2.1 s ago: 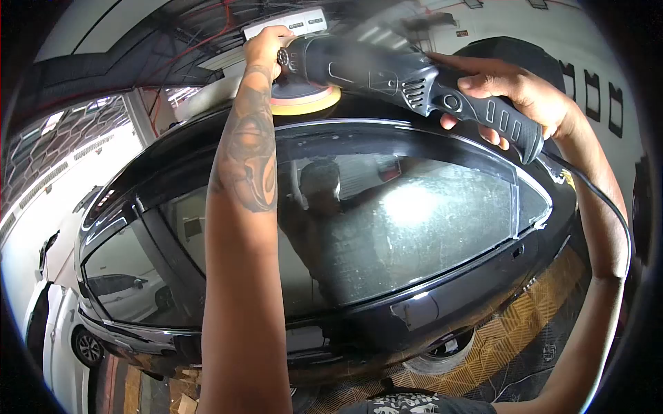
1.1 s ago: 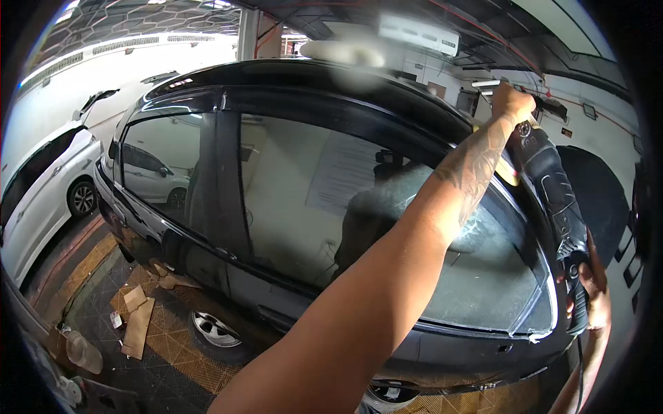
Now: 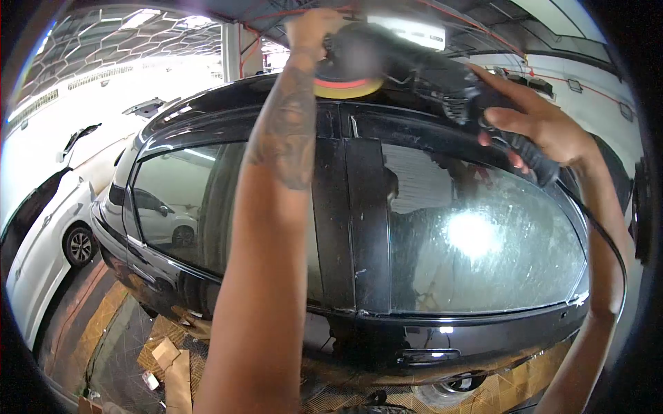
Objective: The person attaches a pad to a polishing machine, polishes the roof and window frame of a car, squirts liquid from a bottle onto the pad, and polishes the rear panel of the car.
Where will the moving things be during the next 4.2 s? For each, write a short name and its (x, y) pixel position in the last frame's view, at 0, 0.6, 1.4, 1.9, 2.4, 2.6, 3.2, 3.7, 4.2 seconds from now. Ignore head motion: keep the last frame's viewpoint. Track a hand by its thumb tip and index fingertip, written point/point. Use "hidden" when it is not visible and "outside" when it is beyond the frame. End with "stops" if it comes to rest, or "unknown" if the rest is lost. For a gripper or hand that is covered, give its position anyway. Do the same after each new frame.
black corded polishing machine with yellow pad: (435, 88) (525, 167) (565, 211) (451, 162) (400, 146) (447, 146) (567, 206) (586, 235) (587, 255)
left hand: (337, 24)/(341, 21) (487, 45)/(487, 44) (556, 109)/(557, 104) (400, 26)/(409, 26) (361, 14)/(366, 19) (411, 18)/(415, 23) (552, 92)/(550, 95) (585, 132)/(582, 135) (593, 160)/(593, 161)
right hand: (487, 112)/(477, 75) (543, 244)/(558, 192) (573, 274)/(587, 235) (489, 245)/(520, 174) (470, 239)/(466, 159) (522, 239)/(507, 169) (604, 269)/(595, 225) (599, 293)/(598, 257) (598, 303)/(596, 273)

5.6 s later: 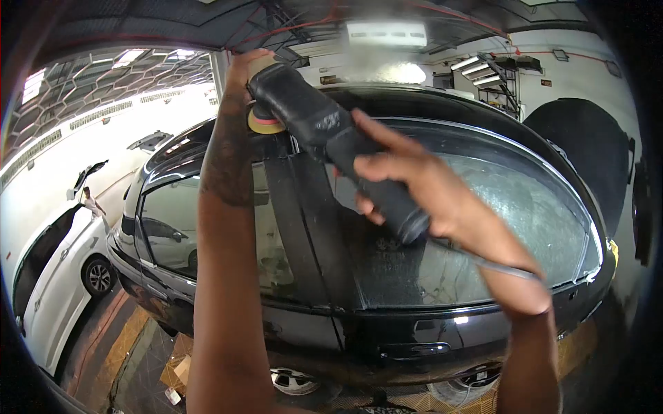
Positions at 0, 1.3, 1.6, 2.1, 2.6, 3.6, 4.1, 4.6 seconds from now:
black corded polishing machine with yellow pad: (323, 129) (571, 148) (593, 172) (585, 217) (541, 185) (449, 143) (567, 195) (596, 236)
left hand: (261, 46)/(270, 47) (503, 61)/(497, 60) (547, 91)/(544, 92) (570, 125)/(570, 121) (491, 66)/(489, 65) (394, 32)/(401, 37) (545, 88)/(543, 92) (593, 153)/(590, 153)
right hand: (363, 165)/(356, 124) (621, 181)/(602, 157) (630, 207)/(616, 187) (601, 262)/(601, 237) (566, 244)/(569, 205) (517, 214)/(497, 161) (605, 250)/(593, 220) (617, 276)/(613, 253)

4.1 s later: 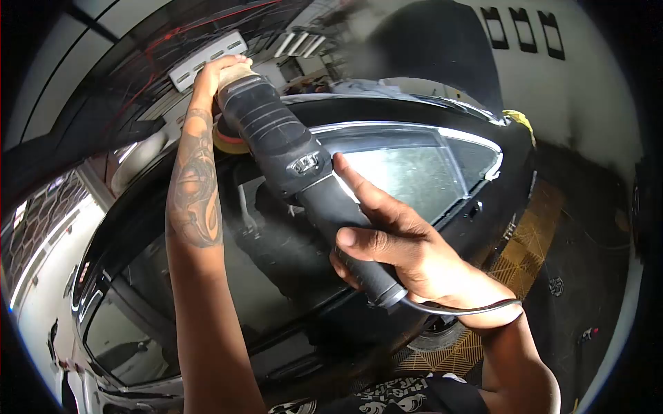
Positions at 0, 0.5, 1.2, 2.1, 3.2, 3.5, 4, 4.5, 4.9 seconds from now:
black corded polishing machine with yellow pad: (295, 164) (430, 152) (352, 149) (118, 228) (92, 260) (77, 241) (68, 255) (61, 284) (61, 268)
left hand: (237, 55)/(246, 58) (386, 54)/(385, 56) (288, 51)/(286, 51) (82, 172)/(81, 166) (68, 202)/(66, 195) (71, 197)/(71, 192) (63, 219)/(64, 213) (53, 267)/(51, 260) (53, 246)/(57, 239)
right hand: (339, 240)/(340, 176) (488, 201)/(473, 159) (395, 244)/(400, 165) (121, 289)/(114, 245) (81, 324)/(78, 288) (54, 297)/(66, 271) (47, 294)/(57, 276) (48, 311)/(47, 288) (46, 305)/(47, 279)

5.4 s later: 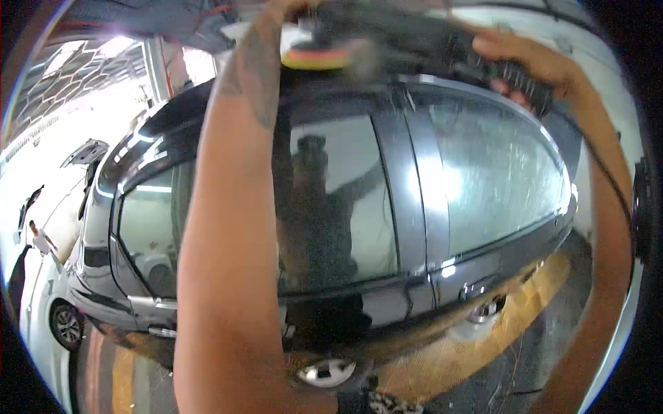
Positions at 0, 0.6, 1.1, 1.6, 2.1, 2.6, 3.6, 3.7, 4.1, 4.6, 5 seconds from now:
black corded polishing machine with yellow pad: (425, 50) (279, 63) (163, 110) (195, 124) (395, 100) (347, 92) (145, 113) (148, 105) (204, 84) (302, 75) (236, 102)
left hand: (325, 5)/(327, 5) (249, 175)/(251, 161) (125, 128)/(126, 114) (158, 60)/(167, 45) (339, 6)/(339, 4) (285, 10)/(284, 6) (116, 89)/(122, 87) (119, 96)/(122, 89) (159, 64)/(162, 58) (251, 18)/(251, 15) (189, 45)/(192, 41)
right hand: (475, 47)/(451, 32) (387, 51)/(366, 34) (155, 109)/(174, 73) (181, 182)/(181, 116) (418, 168)/(430, 104) (385, 161)/(392, 90) (93, 141)/(115, 101) (100, 131)/(122, 93) (148, 105)/(177, 60) (283, 121)/(301, 59) (199, 90)/(229, 146)

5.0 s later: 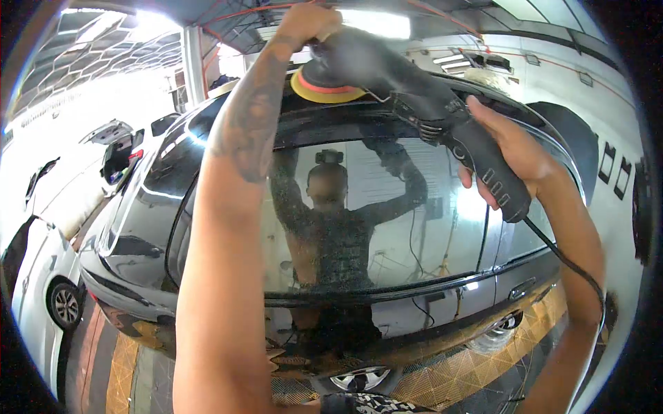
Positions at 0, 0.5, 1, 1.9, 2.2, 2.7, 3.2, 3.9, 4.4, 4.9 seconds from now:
black corded polishing machine with yellow pad: (420, 103) (427, 111) (507, 106) (517, 140) (429, 109) (312, 96) (239, 85) (236, 83) (270, 98) (258, 115)
left hand: (334, 28)/(332, 24) (346, 30)/(353, 26) (576, 89)/(571, 70) (552, 53)/(534, 31) (391, 24)/(374, 9) (252, 43)/(250, 38) (181, 75)/(186, 61) (188, 65)/(192, 49) (205, 69)/(211, 55) (202, 73)/(202, 69)
right hand: (474, 95)/(456, 144) (467, 151)/(470, 112) (536, 173)/(539, 141) (541, 167)/(544, 132) (459, 160)/(464, 104) (316, 129)/(324, 72) (213, 91)/(219, 59) (220, 83)/(224, 54) (262, 123)/(261, 74) (265, 159)/(249, 98)

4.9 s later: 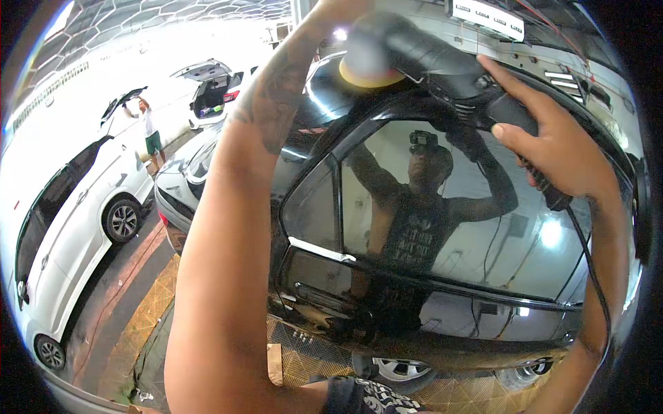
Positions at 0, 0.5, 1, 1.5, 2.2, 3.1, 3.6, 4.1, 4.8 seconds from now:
black corded polishing machine with yellow pad: (456, 88) (411, 88) (421, 97) (326, 177) (427, 158) (417, 150) (433, 157) (306, 225) (413, 145)
left hand: (376, 23)/(374, 19) (333, 23)/(338, 19) (343, 24)/(344, 24) (263, 80)/(262, 86) (371, 24)/(372, 28) (368, 22)/(361, 22) (376, 27)/(370, 21) (250, 127)/(249, 126) (358, 30)/(357, 28)
right hand: (503, 143)/(483, 75) (440, 129)/(414, 54) (447, 152)/(429, 69) (365, 244)/(352, 169) (448, 236)/(464, 155) (448, 227)/(460, 150) (451, 236)/(479, 161) (345, 289)/(359, 226) (419, 202)/(441, 143)

